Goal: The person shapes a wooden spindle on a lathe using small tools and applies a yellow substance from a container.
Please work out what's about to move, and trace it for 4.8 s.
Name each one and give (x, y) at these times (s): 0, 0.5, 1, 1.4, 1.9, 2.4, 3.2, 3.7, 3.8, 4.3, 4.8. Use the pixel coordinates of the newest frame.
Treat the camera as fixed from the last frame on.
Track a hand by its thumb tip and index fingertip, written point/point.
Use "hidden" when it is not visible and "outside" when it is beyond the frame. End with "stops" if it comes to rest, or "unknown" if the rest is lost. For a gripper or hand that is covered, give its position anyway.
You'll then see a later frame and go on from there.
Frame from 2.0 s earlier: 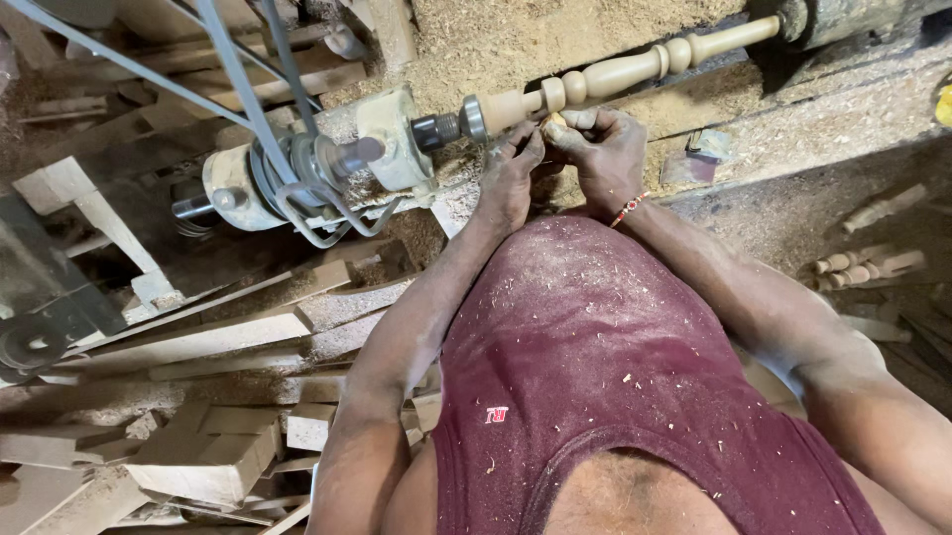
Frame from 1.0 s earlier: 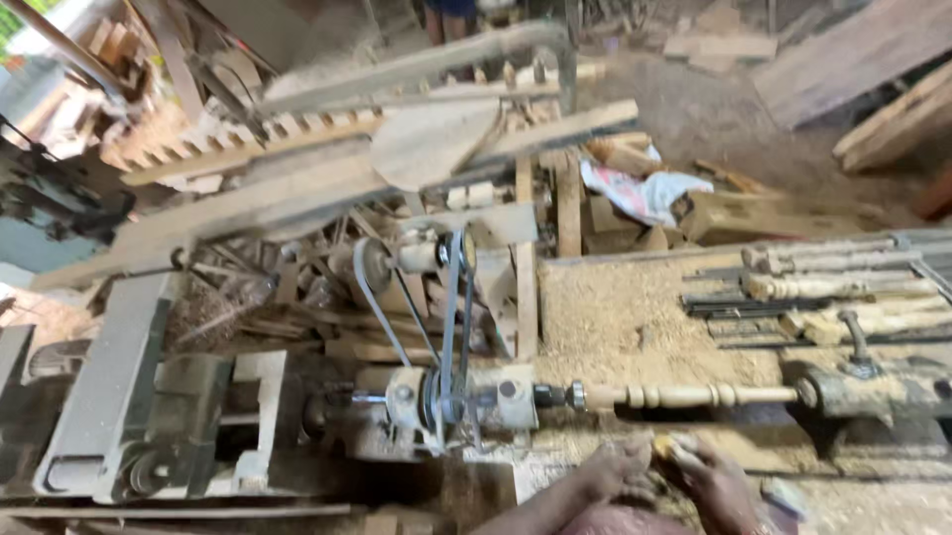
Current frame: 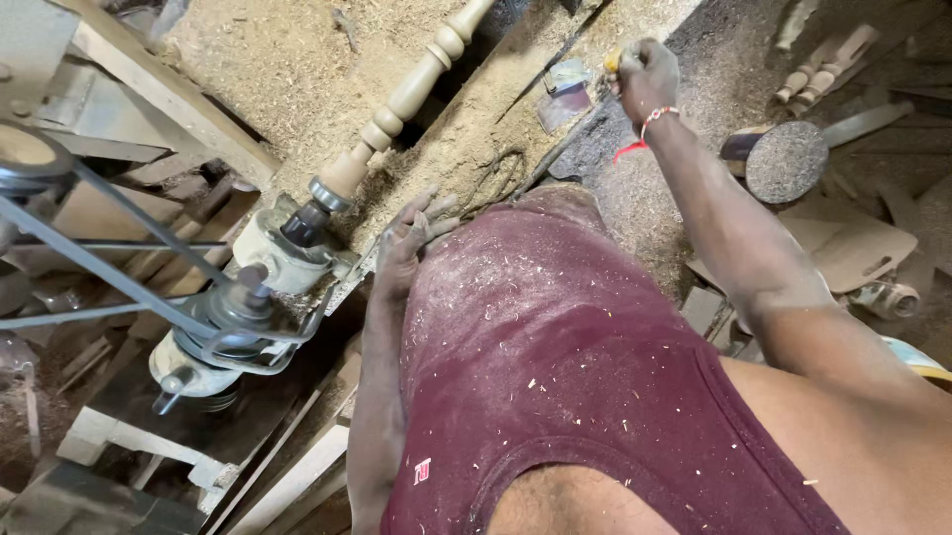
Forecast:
small yellow wax lump: (613, 62) (625, 45) (606, 45) stops
bundle of brown fibre cord: (488, 186) (488, 186) (488, 186) (488, 186) (488, 186) (488, 186) (466, 205) (459, 208) (461, 201) (420, 155) (470, 68)
left hand: (424, 217)/(433, 191) (435, 226)/(446, 205) (445, 225)/(450, 203) (446, 223)/(452, 204) (450, 216)/(454, 196) (455, 220)/(454, 212) (455, 230)/(449, 226) (454, 194)/(469, 191) (461, 202)/(481, 194) (457, 150)/(462, 149) (476, 1)/(474, 44)
right hand: (627, 57)/(622, 64) (649, 48)/(637, 55) (619, 102)/(624, 102) (611, 98)/(613, 80) (586, 110)/(592, 108) (529, 151)/(534, 144) (515, 178)/(528, 174) (498, 215)/(498, 199) (498, 212)/(500, 191) (476, 192)/(467, 180) (489, 107)/(492, 132)

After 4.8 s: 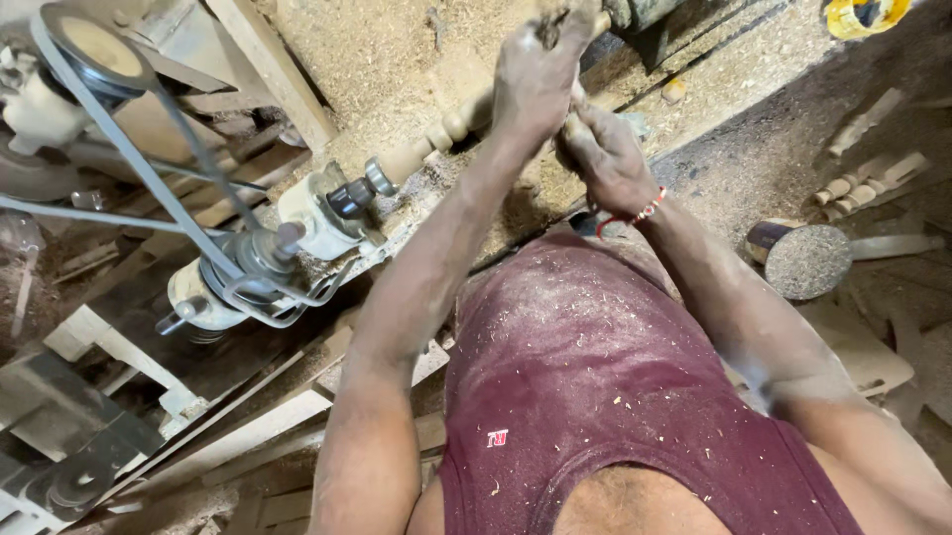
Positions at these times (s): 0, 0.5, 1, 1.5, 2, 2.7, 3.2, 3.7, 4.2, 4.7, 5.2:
bundle of brown fibre cord: (567, 89) (569, 80) (572, 89) (578, 90) (587, 83) (567, 96) (557, 105) (553, 117) (538, 122) (520, 88) (505, 95)
left hand: (581, 21)/(562, 58) outside/(564, 23) (608, 1)/(567, 35) (597, 3)/(577, 28) (583, 13)/(579, 37) (569, 32)/(558, 45) (553, 31)/(542, 44) (552, 35)/(544, 40) (521, 6)/(525, 27) (512, 10)/(507, 25) (509, 6)/(509, 23)
right hand: (571, 129)/(564, 151) (576, 85)/(570, 117) (573, 98)/(568, 111) (584, 84)/(576, 111) (594, 72)/(582, 109) (570, 91)/(569, 123) (556, 104)/(557, 129) (547, 109)/(545, 119) (529, 102)/(524, 114) (523, 98)/(523, 120) (526, 92)/(543, 123)

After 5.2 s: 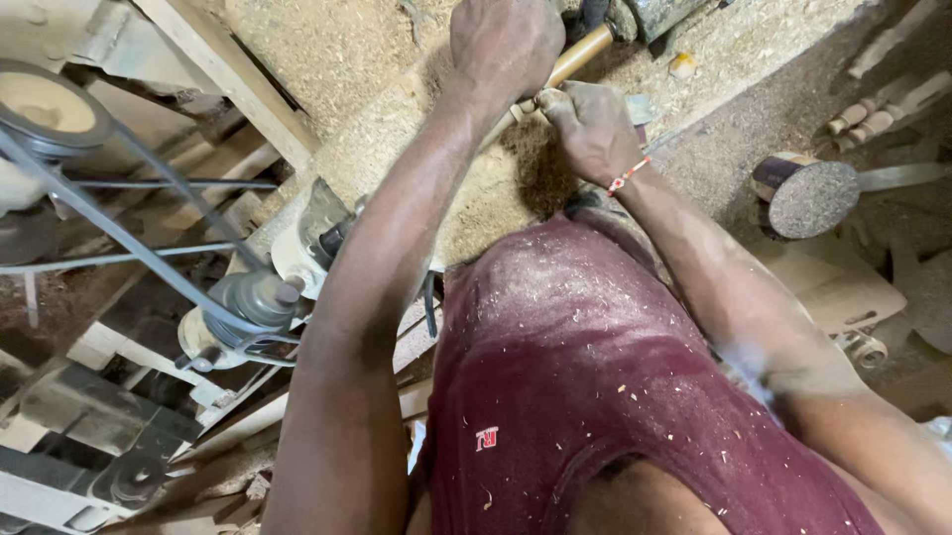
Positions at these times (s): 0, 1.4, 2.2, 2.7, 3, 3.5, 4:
bundle of brown fibre cord: (535, 101) (560, 86) (555, 92) (547, 93) (543, 77) (511, 117) (526, 105)
left hand: (535, 4)/(536, 21) outside/(561, 8) (560, 11)/(553, 32) (579, 19)/(557, 43) (561, 8)/(534, 34) (499, 5)/(485, 43) (511, 9)/(505, 39)
right hand: (558, 94)/(577, 125) (564, 85)/(565, 114) (562, 93)/(564, 132) (550, 109)/(546, 126) (545, 81)/(558, 115) (525, 126)/(515, 161) (534, 120)/(535, 139)

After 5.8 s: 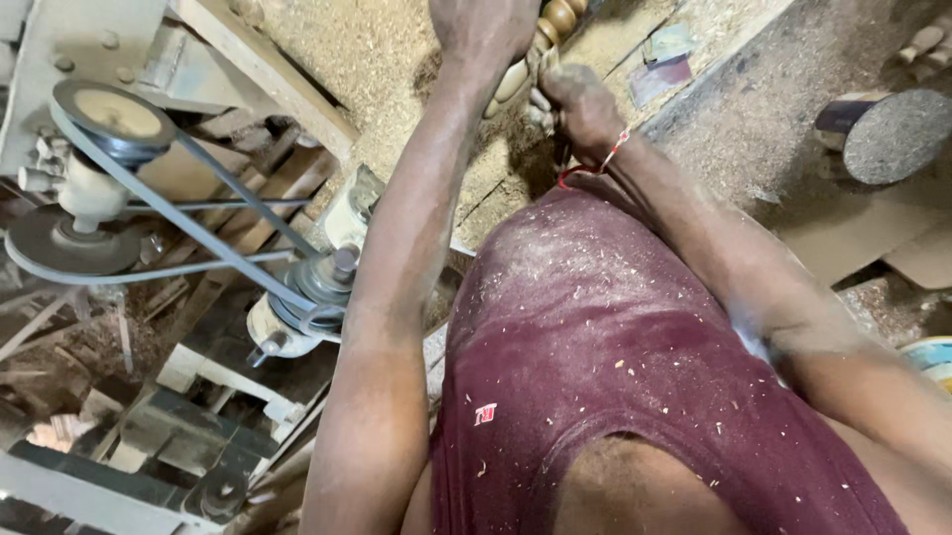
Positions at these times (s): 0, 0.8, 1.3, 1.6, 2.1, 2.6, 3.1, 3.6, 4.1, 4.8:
bundle of brown fibre cord: (540, 62) (545, 59) (554, 66) (544, 68) (545, 84) (519, 101) (496, 117) (476, 130) (531, 106) (524, 110)
right hand: (553, 78)/(551, 95) (561, 63)/(559, 106) (562, 78)/(561, 106) (554, 73)/(556, 110) (550, 80)/(554, 111) (588, 120)/(578, 114) (561, 138)/(566, 141) (507, 140)/(501, 146) (529, 110)/(542, 140) (522, 111)/(534, 131)

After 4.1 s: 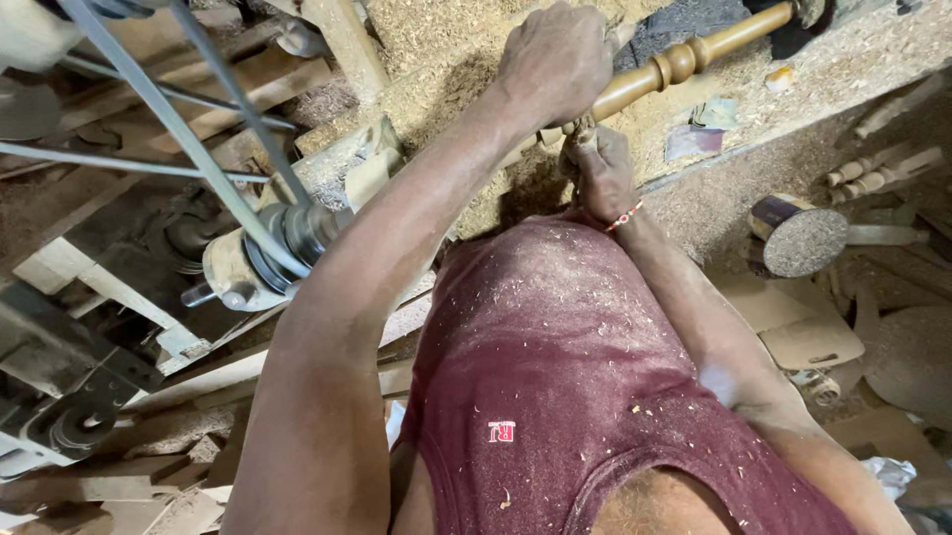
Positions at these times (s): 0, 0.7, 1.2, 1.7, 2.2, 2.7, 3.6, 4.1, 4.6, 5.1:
left hand: (613, 42)/(584, 72) (644, 50)/(601, 73) (636, 49)/(592, 73) (638, 49)/(597, 65) (619, 42)/(600, 25) (615, 12)/(591, 28) (591, 58)/(577, 63) (592, 66)/(570, 78) stops
right hand: (582, 131)/(577, 163) (577, 131)/(574, 152) (573, 145)/(565, 164) (569, 133)/(558, 165) (565, 139)/(565, 165) (610, 129)/(601, 160) (592, 130)/(595, 138) (589, 130)/(601, 143) (584, 132)/(607, 147) (576, 139)/(605, 168)

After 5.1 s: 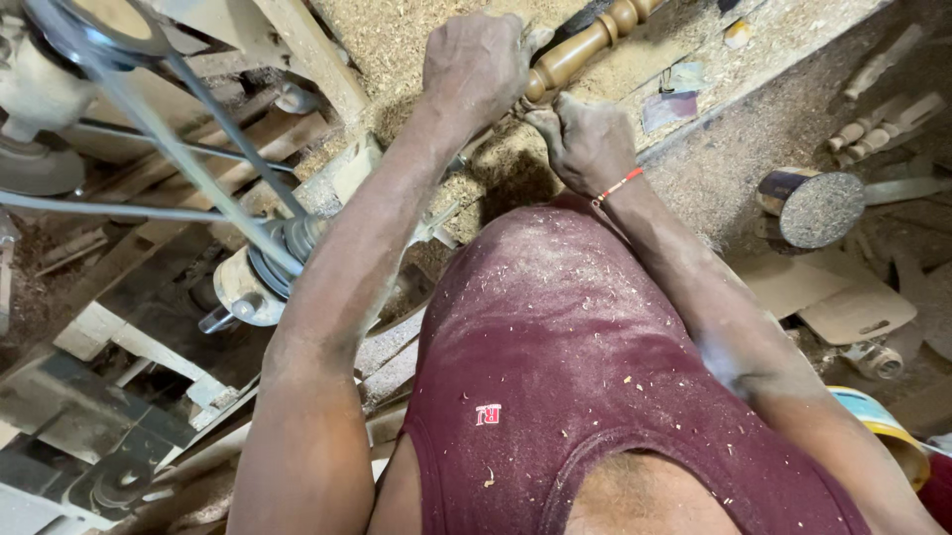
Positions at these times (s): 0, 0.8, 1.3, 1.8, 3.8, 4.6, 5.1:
bundle of brown fibre cord: (525, 108) (549, 99) (536, 105) (535, 96) (541, 88) (546, 72) (567, 70)
left hand: (528, 36)/(508, 59) outside/(527, 19) (524, 14)/(514, 24) outside/(513, 10) outside outside outside
right hand: (529, 115)/(563, 140) (576, 115)/(574, 135) (546, 102)/(541, 133) (542, 108)/(539, 138) (558, 99)/(554, 125) (563, 74)/(564, 111) (572, 63)/(565, 104)

